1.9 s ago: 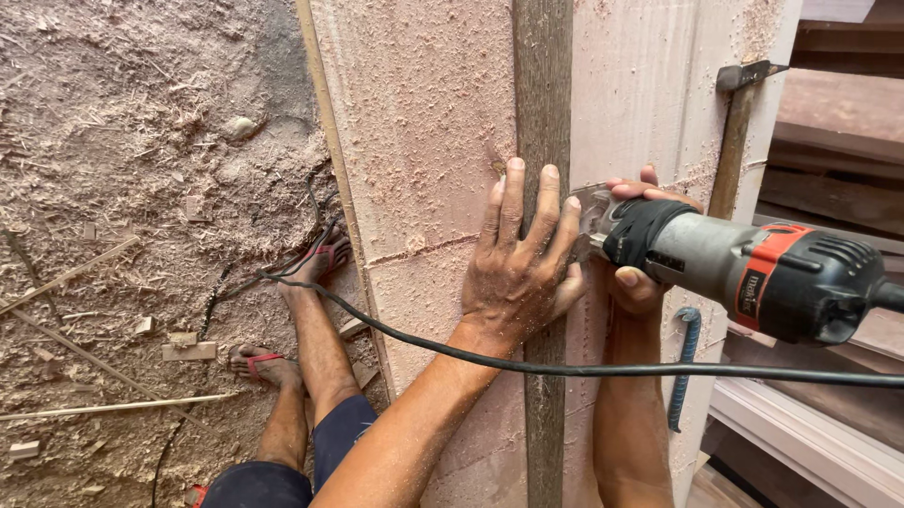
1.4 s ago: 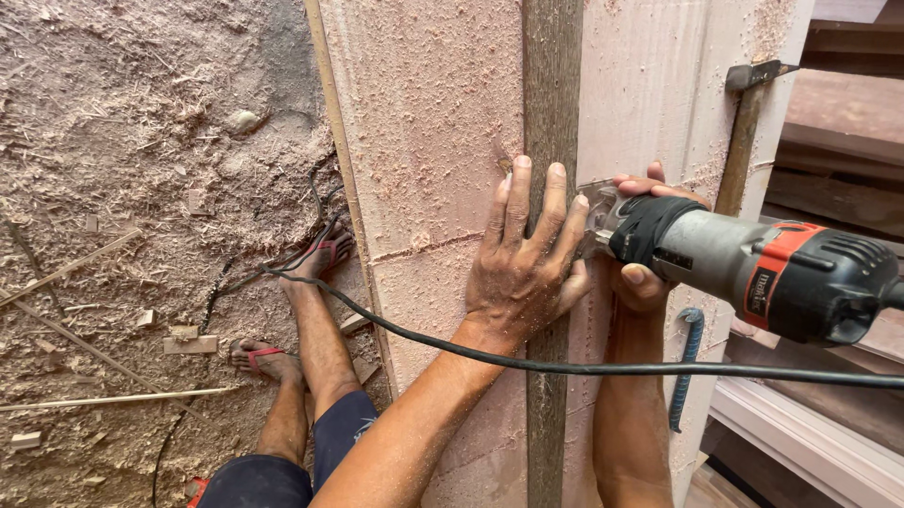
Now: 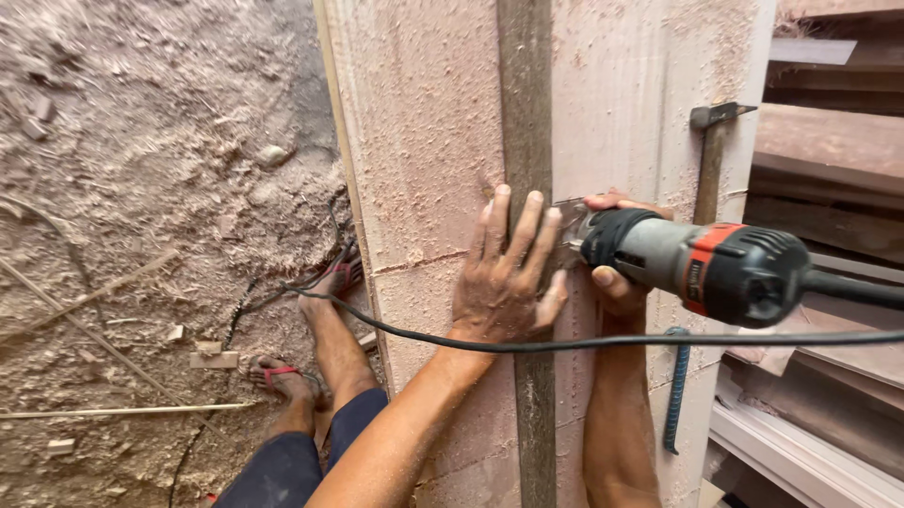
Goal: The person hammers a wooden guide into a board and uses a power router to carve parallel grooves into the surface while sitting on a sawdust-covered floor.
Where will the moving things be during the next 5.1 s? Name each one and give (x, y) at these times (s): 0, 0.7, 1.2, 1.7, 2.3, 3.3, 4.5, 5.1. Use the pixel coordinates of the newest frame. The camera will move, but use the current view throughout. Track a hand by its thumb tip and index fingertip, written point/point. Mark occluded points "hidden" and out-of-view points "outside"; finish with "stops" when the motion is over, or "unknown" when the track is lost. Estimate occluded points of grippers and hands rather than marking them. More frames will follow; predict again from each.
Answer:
grey and black power router with orange band: (685, 260) (688, 174) outside outside outside outside outside outside
left hand: (555, 272)/(548, 211) (488, 80)/(485, 65) outside outside outside outside outside outside
right hand: (597, 266)/(629, 205) (616, 186)/(670, 128) outside outside outside outside outside outside

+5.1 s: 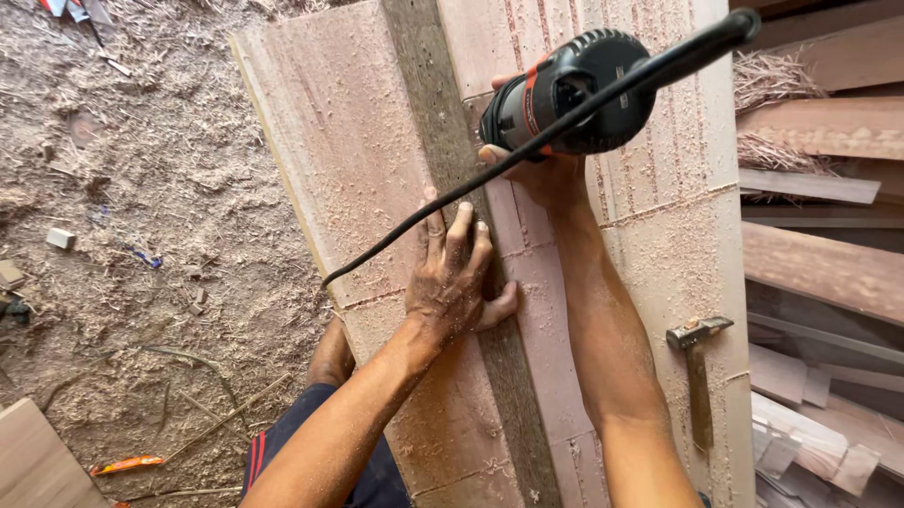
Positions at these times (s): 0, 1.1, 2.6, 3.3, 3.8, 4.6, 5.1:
grey and black power router with orange band: (562, 102) outside (542, 412) outside outside outside outside
left hand: (512, 284)/(483, 223) (505, 285)/(476, 230) (486, 431)/(484, 395) outside/(371, 506) outside outside outside
right hand: (481, 149)/(511, 91) (442, 12)/outside (528, 417)/(582, 396) outside outside outside outside

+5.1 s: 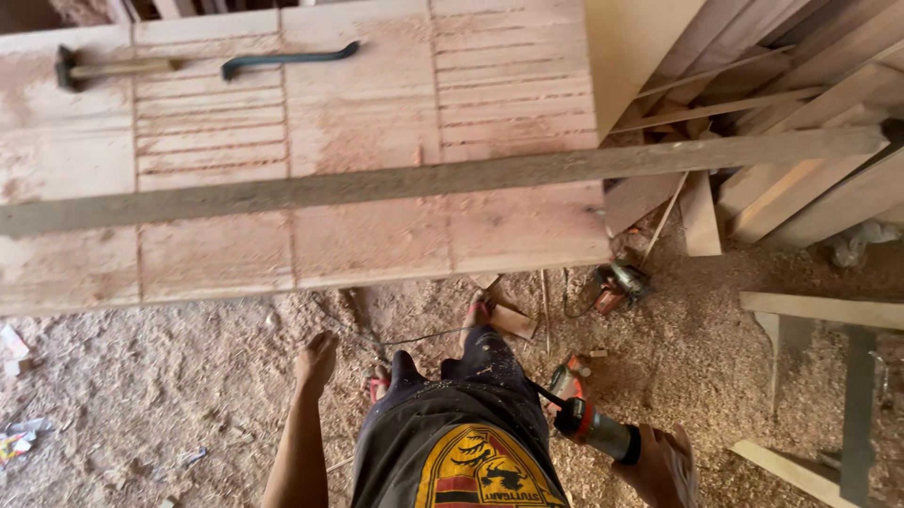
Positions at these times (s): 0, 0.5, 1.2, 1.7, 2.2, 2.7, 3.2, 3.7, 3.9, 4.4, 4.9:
grey and black power router with orange band: (607, 435) (643, 263) (385, 91) (355, 93) (358, 82) stops
blue rebar pry bar: (290, 58) (290, 58) (290, 58) (290, 58) (268, 71) (479, 118) (640, 167) (629, 175) (626, 178) (640, 183) (628, 166)
left hand: (340, 331)/(337, 328) (411, 317)/(401, 314) (342, 380)/(352, 383) (272, 316)/(279, 318) (290, 353)/(300, 353) (260, 322)/(278, 340) (514, 191)/(511, 183) (555, 174)/(552, 158) (564, 171)/(561, 165) (567, 172)/(565, 166) (563, 164)/(562, 158)
right hand: (623, 470)/(641, 441) (646, 274)/(667, 227) (424, 82)/(391, 63) (356, 86)/(355, 87) (266, 66)/(273, 65) (487, 113)/(491, 104) (682, 164)/(689, 179) (656, 180)/(667, 187) (662, 184)/(665, 186) (676, 190)/(672, 179) (664, 172)/(676, 177)

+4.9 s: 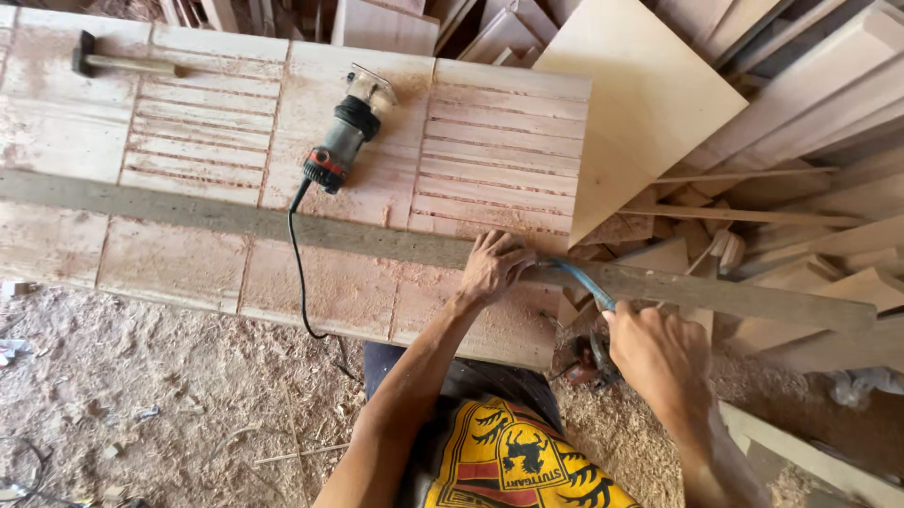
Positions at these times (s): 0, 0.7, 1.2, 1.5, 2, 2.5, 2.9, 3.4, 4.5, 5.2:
blue rebar pry bar: (592, 286) (602, 292) (308, 261) (243, 227) (236, 227) (267, 225) (269, 219) (301, 211) (301, 229) (282, 225)
left hand: (534, 262)/(535, 254) (532, 260)/(535, 250) (213, 302)/(209, 293) (163, 383)/(167, 386) (184, 355)/(196, 353) (191, 291)/(214, 294) (157, 342)/(175, 337) (265, 451)/(278, 454) (78, 356)/(96, 356) (12, 319)/(30, 322)
right hand: (618, 312)/(632, 317) (614, 330)/(629, 321) (313, 278)/(323, 266) (247, 243)/(253, 252) (226, 238)/(253, 237) (266, 236)/(279, 230) (272, 231)/(285, 224) (302, 225)/(316, 210) (295, 242)/(325, 246) (264, 237)/(291, 242)

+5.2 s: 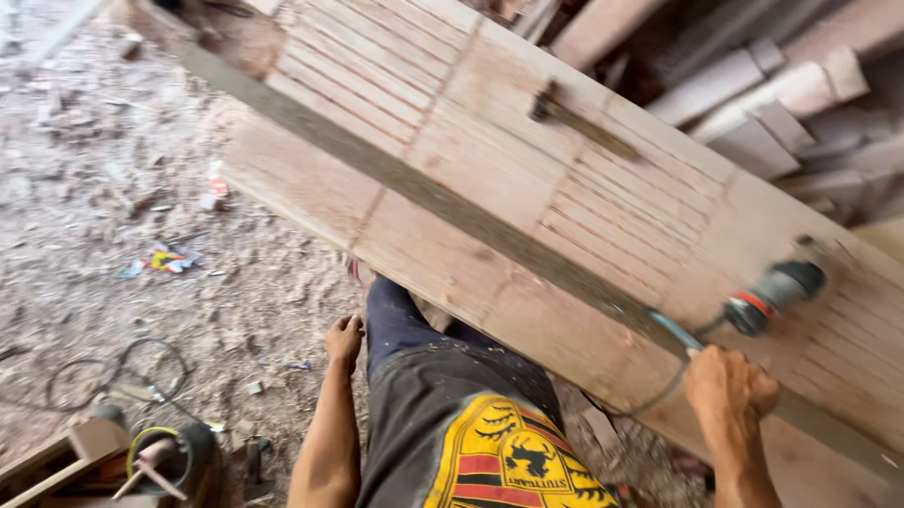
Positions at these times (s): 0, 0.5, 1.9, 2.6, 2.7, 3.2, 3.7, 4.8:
long dark wooden guide strip: (565, 275) (565, 275) (565, 275) (482, 231) (469, 226) (466, 263) (460, 273) (459, 271)
blue rebar pry bar: (682, 336) (378, 181) (343, 154) (417, 140) (460, 147) (515, 166) stops
left hand: (355, 303)/(357, 305) (240, 114)/(215, 123) (266, 83)/(267, 118) (252, 81)/(259, 93) (250, 90)/(258, 102) (236, 114)/(247, 123) (238, 128)/(249, 135) (244, 120)/(250, 138)
right hand: (691, 355)/(705, 364) (391, 193)/(406, 211) (347, 162)/(357, 162) (419, 152)/(429, 158) (463, 160)/(468, 166) (480, 247)/(504, 228) (482, 288)/(513, 259) (489, 289)/(518, 259)

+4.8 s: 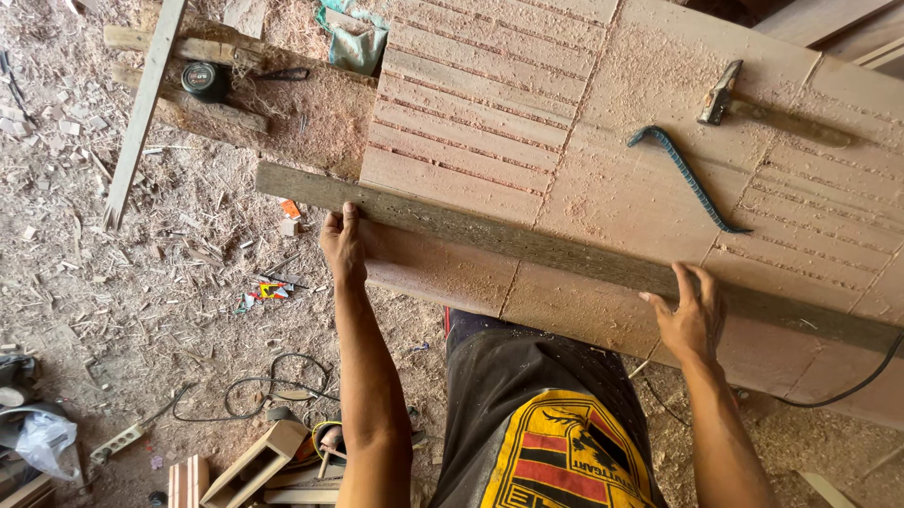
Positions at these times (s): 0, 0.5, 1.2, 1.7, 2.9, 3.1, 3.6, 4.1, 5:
long dark wooden guide strip: (582, 258) (580, 258) (557, 261) (545, 267) (540, 256) (541, 256) (542, 254) (541, 254) (536, 267)
left hand: (346, 194)/(356, 209) (345, 194)/(354, 217) (351, 209)/(361, 224) (353, 218)/(360, 230) (351, 205)/(364, 208) (351, 205)/(363, 205) (355, 202)/(357, 200) (353, 205)/(356, 203) (347, 224)/(356, 239)
right hand: (645, 300)/(677, 262) (643, 300)/(675, 263) (662, 311)/(682, 273) (669, 320)/(691, 284) (667, 312)/(689, 281) (666, 310)/(690, 280) (667, 306)/(691, 282) (661, 307)/(689, 279) (651, 318)/(678, 286)

